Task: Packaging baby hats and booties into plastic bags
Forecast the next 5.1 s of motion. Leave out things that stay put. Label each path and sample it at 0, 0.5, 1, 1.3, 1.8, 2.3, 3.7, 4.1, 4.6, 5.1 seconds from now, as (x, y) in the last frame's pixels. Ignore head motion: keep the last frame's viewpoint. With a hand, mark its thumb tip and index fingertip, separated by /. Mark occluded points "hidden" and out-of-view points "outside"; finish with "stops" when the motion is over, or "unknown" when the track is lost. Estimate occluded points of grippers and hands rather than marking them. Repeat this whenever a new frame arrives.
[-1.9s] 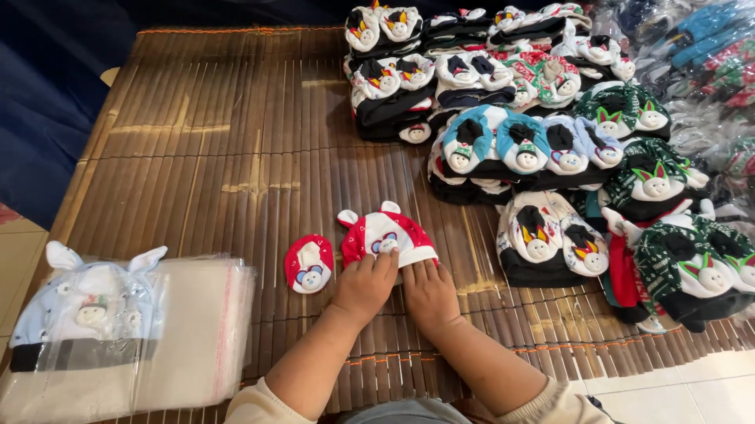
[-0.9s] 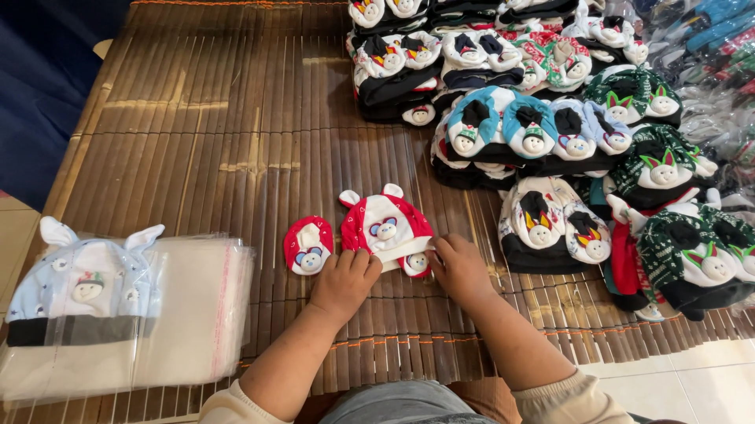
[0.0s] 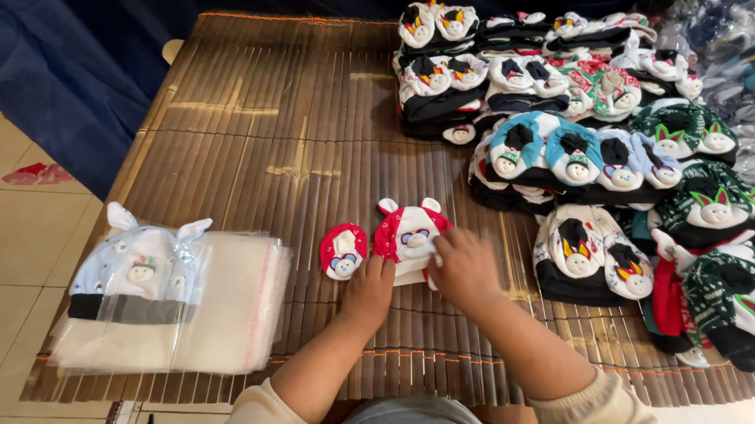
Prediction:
red and white baby hat with ears: (412, 237) (420, 237) (420, 237) (417, 236) (422, 225) (428, 229) (422, 232) stops
red baby bootie with bear face: (343, 252) (337, 243) (365, 233) (457, 241) (432, 247) (412, 269) (409, 277) hidden hidden hidden
left hand: (390, 267)/(389, 267) (391, 273)/(384, 263) (388, 280)/(388, 271) (398, 275)/(399, 272) (401, 265)/(404, 258) (397, 265)/(400, 256) (390, 270)/(389, 264) stops
right hand: (433, 260)/(434, 244) (333, 282)/(332, 245) (379, 232)/(373, 222) (475, 242)/(475, 234) (482, 263)/(485, 247) (429, 279)/(428, 258) (445, 280)/(447, 276) (408, 281)/(406, 274) (406, 275)/(409, 270) (396, 275)/(399, 268)

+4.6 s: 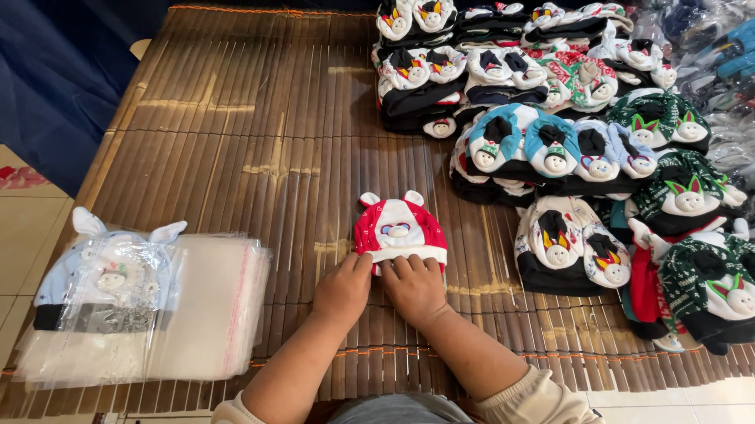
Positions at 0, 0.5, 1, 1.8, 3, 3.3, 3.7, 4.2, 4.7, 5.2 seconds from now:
left hand: (365, 270)/(368, 262) (364, 272)/(369, 260) (370, 275)/(366, 260) (359, 266)/(359, 260) (393, 238)/(391, 212) (392, 248)/(388, 216) (395, 252)/(403, 221) (396, 265)/(406, 245) stops
right hand: (385, 272)/(388, 266) (376, 273)/(379, 265) (398, 279)/(392, 268) (443, 270)/(443, 261) (403, 236)/(394, 222) (402, 247)/(398, 223) (424, 200)/(425, 192) (422, 183)/(423, 181) (373, 204)/(382, 202) (377, 195)/(382, 194)

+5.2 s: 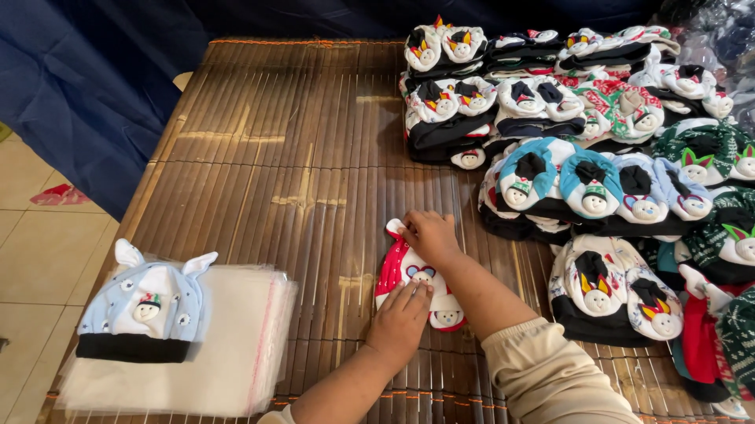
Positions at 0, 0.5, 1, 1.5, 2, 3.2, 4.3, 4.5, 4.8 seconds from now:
red and white baby hat with ears: (416, 266) (416, 277) (425, 279) (425, 279) (425, 279) (425, 279) (452, 274) (448, 274) (440, 269)
red baby bootie with bear face: (403, 321) (403, 321) (403, 321) (403, 321) (403, 321) (403, 321) (447, 325) (451, 326) hidden
red baby bootie with bear face: (446, 318) (446, 318) (446, 318) (446, 318) (446, 318) (446, 318) (488, 318) (486, 319) (467, 324)
clear plastic bag: hidden (221, 340) (221, 340) (214, 345) (253, 337) (324, 301) (328, 278) stops
left hand: (420, 308)/(431, 288) (288, 343)/(298, 309) (238, 365)/(236, 332) (225, 359)/(217, 325) (202, 346)/(200, 311) (315, 314)/(299, 279) (421, 307)/(443, 301) (432, 313)/(445, 305) (449, 312)/(453, 298)
right hand: (401, 230)/(407, 228) (408, 291)/(407, 265) (311, 334)/(308, 308) (253, 328)/(243, 325) (289, 317)/(297, 281) (456, 290)/(484, 278) (466, 284)/(486, 268) (465, 288)/(486, 269) (463, 290)/(471, 257)

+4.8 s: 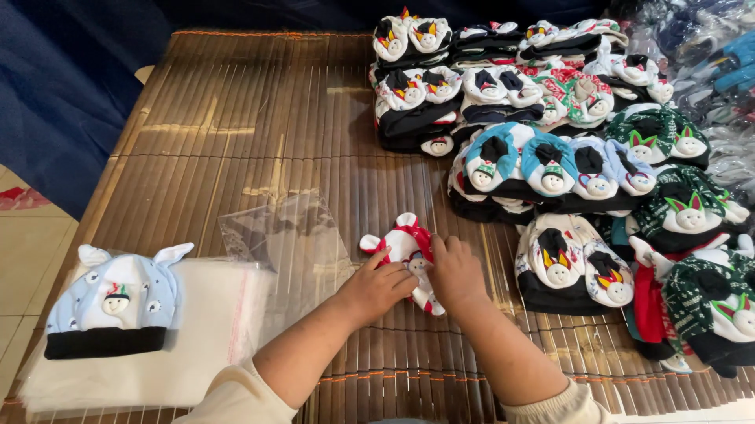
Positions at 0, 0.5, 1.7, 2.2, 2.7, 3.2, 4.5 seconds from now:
red and white baby hat with ears: (407, 253) (404, 252) (404, 259) (407, 259) (408, 258) (409, 268) (403, 268)
clear plastic bag: (291, 265) (291, 265) (294, 265) (287, 267) (286, 248) (291, 227) (313, 224)
left hand: (414, 292)/(417, 279) (420, 282)/(412, 269) (346, 339)/(332, 313) (303, 347)/(303, 330) (290, 321)/(302, 310) (321, 279)/(326, 262) (349, 273)/(349, 268)
right hand: (429, 272)/(436, 239) (406, 302)/(423, 256) (420, 294)/(428, 262) (423, 294)/(432, 260) (427, 289)/(435, 259) (434, 303)/(441, 268) (421, 284)/(436, 261)

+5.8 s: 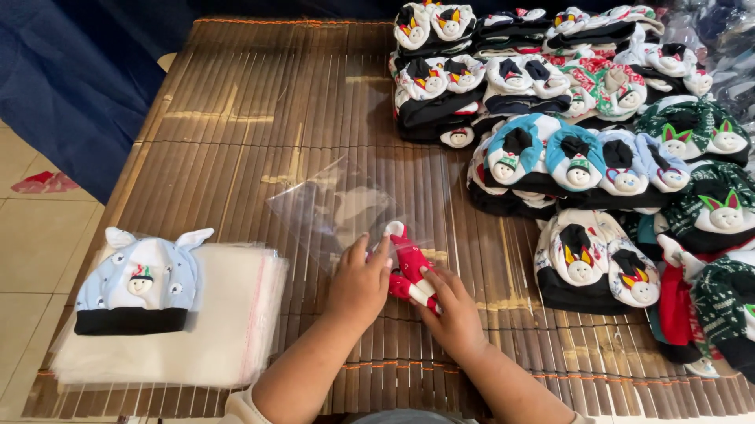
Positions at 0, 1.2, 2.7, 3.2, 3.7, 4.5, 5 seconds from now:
red and white baby hat with ears: (408, 267) (390, 220) (392, 223) (390, 217) (387, 211) (392, 214) (392, 214)
clear plastic bag: (343, 221) (396, 236) (401, 235) (399, 231) (393, 231) (400, 240) (399, 242)
left hand: (386, 266)/(387, 236) (452, 291)/(458, 263) (441, 294)/(448, 268) (436, 294)/(448, 269) (434, 295)/(447, 271) (357, 264)/(344, 246) (351, 263)/(338, 243)
right hand: (417, 303)/(425, 270) (421, 258)/(432, 233) (400, 278)/(389, 252) (388, 283)/(378, 254) (380, 281)/(373, 245) (472, 263)/(468, 270) (448, 252)/(449, 253)

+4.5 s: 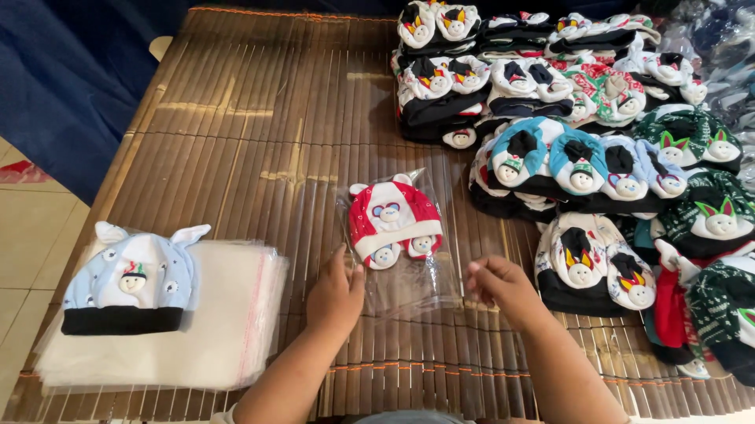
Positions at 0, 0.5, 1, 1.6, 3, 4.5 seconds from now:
red and white baby hat with ears: (394, 216) (393, 216) (394, 231) (392, 230) (392, 230) (393, 237)
red baby bootie with bear face: (382, 256) (381, 255) (378, 274) (383, 275) hidden (375, 279)
red baby bootie with bear face: (423, 245) (421, 246) (419, 271) hidden hidden (422, 274)
clear plastic bag: (401, 243) (399, 244) (397, 267) stops
left hand: (359, 266)/(345, 247) (351, 264)/(338, 244) (358, 251)/(353, 223) (392, 235)/(388, 201) (400, 263)/(392, 227) (344, 291)/(343, 290)
right hand: (474, 267)/(470, 274) (449, 255)/(450, 256) (443, 245)/(453, 244) (398, 227)/(396, 201) (404, 258)/(407, 227) (453, 285)/(454, 281)

